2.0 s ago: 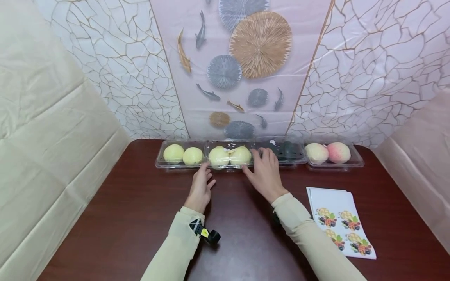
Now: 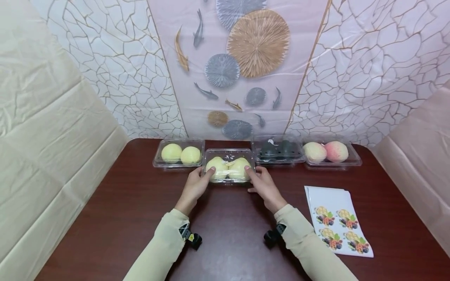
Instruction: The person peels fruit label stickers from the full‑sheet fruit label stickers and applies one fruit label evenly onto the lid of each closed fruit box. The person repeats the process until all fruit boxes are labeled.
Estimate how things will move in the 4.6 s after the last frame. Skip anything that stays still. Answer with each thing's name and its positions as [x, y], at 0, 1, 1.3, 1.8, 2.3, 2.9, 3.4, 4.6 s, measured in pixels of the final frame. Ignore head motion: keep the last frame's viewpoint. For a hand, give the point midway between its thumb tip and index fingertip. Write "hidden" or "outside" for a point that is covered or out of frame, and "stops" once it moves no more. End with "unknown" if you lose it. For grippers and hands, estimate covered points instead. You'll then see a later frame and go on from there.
clear plastic box of two yellow pears: [229, 166] [232, 180] [236, 187] [243, 199] [246, 208] [250, 212] [249, 212] [253, 209]
left hand: [216, 170] [217, 183] [221, 190] [228, 203] [230, 212] [248, 217] [242, 215] [248, 215]
right hand: [255, 167] [255, 184] [260, 192] [270, 206] [275, 214] [275, 217] [271, 220] [274, 215]

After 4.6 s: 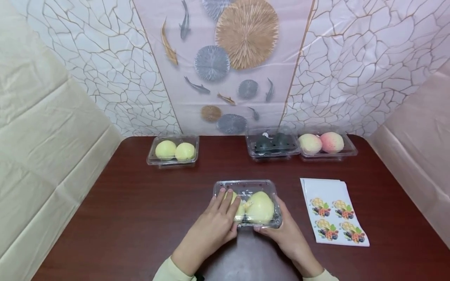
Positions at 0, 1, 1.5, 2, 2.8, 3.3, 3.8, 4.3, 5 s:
white sheet of fruit label stickers: [333, 211] [333, 211] [333, 211] [332, 206] [331, 197] [297, 202] [260, 213] [259, 216] [263, 210]
colorful fruit label sticker: [320, 207] [320, 207] [320, 207] [320, 202] [320, 195] [287, 199] [256, 209] [249, 205] [249, 203]
left hand: [242, 209] [243, 208] [245, 211] [244, 211] [245, 211] [252, 205] [256, 214] [251, 211] [246, 204]
right hand: [268, 209] [267, 209] [306, 210] unknown

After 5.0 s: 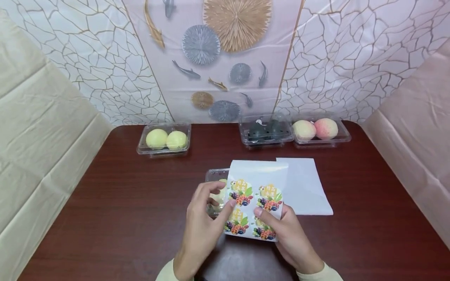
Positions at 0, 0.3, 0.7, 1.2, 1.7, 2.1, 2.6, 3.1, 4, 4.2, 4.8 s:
white sheet of fruit label stickers: [255, 200] [256, 201] [263, 201] [267, 203] [263, 210] [260, 212] [256, 212] [255, 215] [303, 191] [304, 196] [303, 195]
colorful fruit label sticker: [240, 193] [241, 192] [243, 194] [246, 200] [242, 205] [240, 207] [242, 202] [234, 203] [220, 192] [222, 192] [233, 207]
left hand: [238, 194] [247, 202] [248, 205] [249, 206] [247, 210] [246, 213] [244, 213] [233, 201] [214, 188] [215, 189] [229, 212]
right hand: [257, 203] [255, 203] [255, 204] [254, 210] [253, 214] [253, 216] [253, 216] [259, 214] [311, 183] [319, 186] [253, 211]

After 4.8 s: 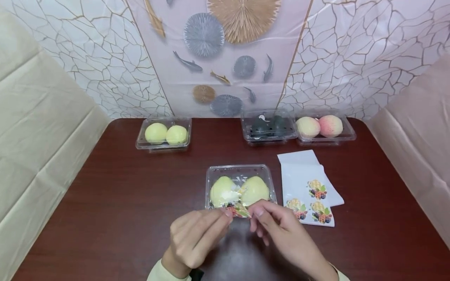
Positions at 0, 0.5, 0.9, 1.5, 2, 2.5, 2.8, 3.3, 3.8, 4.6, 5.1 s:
colorful fruit label sticker: [238, 210] [248, 205] [240, 218] [239, 197] [241, 196] [240, 190] [238, 187] stops
left hand: [233, 215] [245, 219] [236, 200] [231, 199] [234, 196] [232, 191] [233, 185] stops
right hand: [256, 213] [261, 203] [247, 214] [259, 197] [256, 198] [253, 192] [251, 186] stops

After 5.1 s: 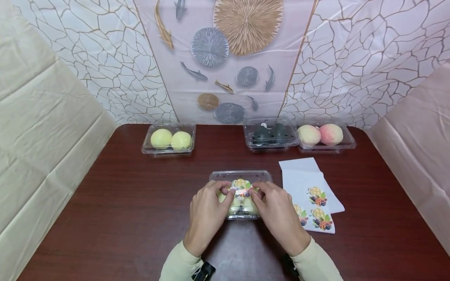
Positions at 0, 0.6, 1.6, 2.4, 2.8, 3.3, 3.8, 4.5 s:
left hand: [237, 187] [236, 186] [248, 187] stops
right hand: [255, 189] [255, 188] [258, 189] [258, 185] [252, 182] [247, 184] [244, 184] [253, 184]

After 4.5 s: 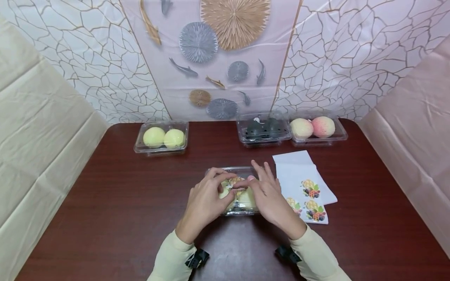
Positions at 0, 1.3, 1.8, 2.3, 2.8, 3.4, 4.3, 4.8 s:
clear plastic box of two yellow pears: [236, 191] [238, 191] [231, 189] [222, 181] [216, 169] [213, 155] [213, 139] [214, 134]
colorful fruit label sticker: [236, 183] [237, 187] [229, 185] [221, 176] [215, 164] [212, 150] [212, 133] [213, 128]
left hand: [240, 183] [223, 190] [218, 190] [211, 183] [209, 174] [206, 160] [206, 140] [207, 137]
right hand: [246, 180] [263, 189] [254, 188] [246, 181] [238, 179] [230, 175] [227, 157] [227, 152]

